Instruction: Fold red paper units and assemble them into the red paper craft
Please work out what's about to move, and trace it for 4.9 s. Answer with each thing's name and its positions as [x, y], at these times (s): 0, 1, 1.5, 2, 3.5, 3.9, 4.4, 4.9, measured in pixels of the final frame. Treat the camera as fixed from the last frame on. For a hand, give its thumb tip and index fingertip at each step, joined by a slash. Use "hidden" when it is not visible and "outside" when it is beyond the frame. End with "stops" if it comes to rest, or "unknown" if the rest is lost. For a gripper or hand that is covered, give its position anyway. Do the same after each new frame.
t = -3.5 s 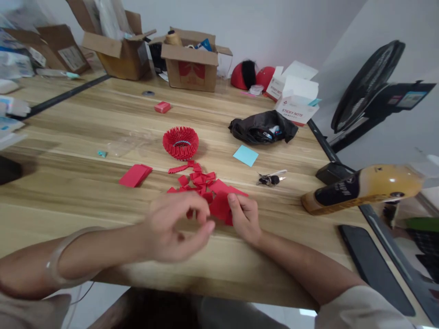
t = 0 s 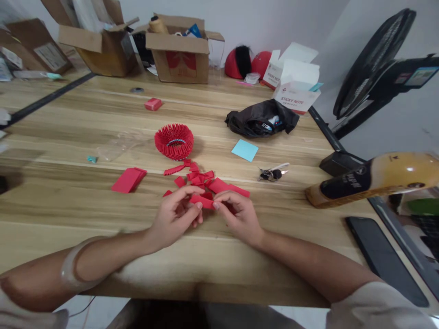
red paper piece: [202, 202] [205, 211] [209, 207] [209, 207] [210, 205] [206, 199] [206, 199] hidden
red paper piece: [228, 188] [228, 188] [228, 188] [228, 188] [228, 188] [224, 191] [224, 190] [214, 198]
left hand: [202, 205]/[205, 196] [206, 209]/[206, 209] [207, 210]/[209, 209] [207, 209]/[211, 208] [204, 210]/[204, 215] [197, 199]/[200, 186] [199, 202]/[204, 195] [205, 210]/[209, 200]
right hand: [214, 204]/[213, 209] [209, 214]/[206, 209] [214, 207]/[212, 205] [214, 208]/[213, 206] [217, 205]/[218, 205] [224, 198]/[222, 181] [229, 195]/[220, 187] [225, 201]/[220, 201]

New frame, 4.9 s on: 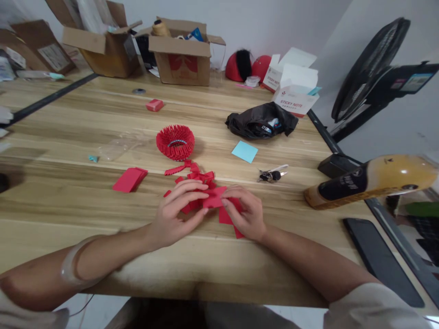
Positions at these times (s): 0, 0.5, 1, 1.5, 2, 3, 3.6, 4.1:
red paper piece: [215, 197] [214, 206] [210, 198] [209, 205] stops
left hand: [205, 209]/[210, 200] [210, 216]/[212, 213] [202, 204]/[204, 204] [210, 214]/[212, 209] [208, 211]/[211, 206] [205, 209]/[210, 209] stops
right hand: [226, 201]/[221, 200] [225, 211]/[216, 207] [225, 202]/[217, 195] [213, 213]/[209, 205] [220, 207]/[207, 206] [209, 213]/[211, 224] stops

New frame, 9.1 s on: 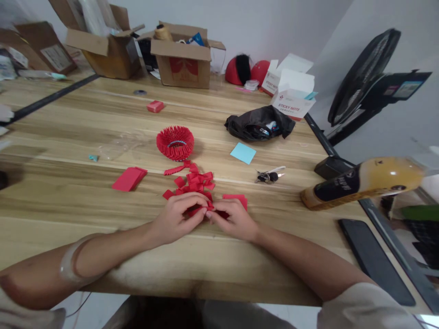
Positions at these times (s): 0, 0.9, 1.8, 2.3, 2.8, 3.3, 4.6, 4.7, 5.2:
left hand: [206, 210]/[210, 212] [206, 209]/[210, 213] [207, 209]/[211, 213] [206, 209]/[210, 213] [205, 209]/[209, 211] [205, 206]/[210, 206] [206, 206]/[211, 205] [206, 205]/[210, 206] [205, 205]/[208, 203]
right hand: [207, 214]/[209, 224] [207, 215]/[210, 224] [207, 215]/[210, 224] [207, 215]/[210, 224] [207, 214]/[209, 223] [208, 212]/[210, 222] [209, 206]/[209, 212] stops

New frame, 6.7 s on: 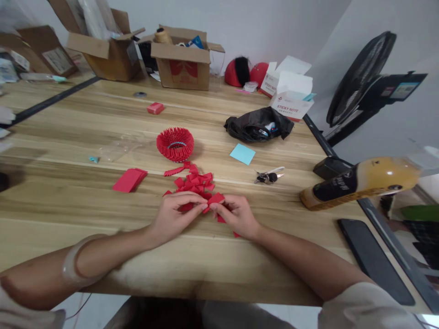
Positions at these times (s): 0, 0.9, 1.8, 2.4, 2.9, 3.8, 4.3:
red paper piece: [213, 201] [203, 200] [209, 204] [207, 203] [207, 208] [209, 204] [208, 205]
right hand: [210, 205]/[213, 216] [212, 208]/[212, 215] [216, 205]/[212, 206] [215, 211]/[208, 213] [207, 216]/[204, 208] [213, 205]/[212, 205] [209, 206]/[210, 209]

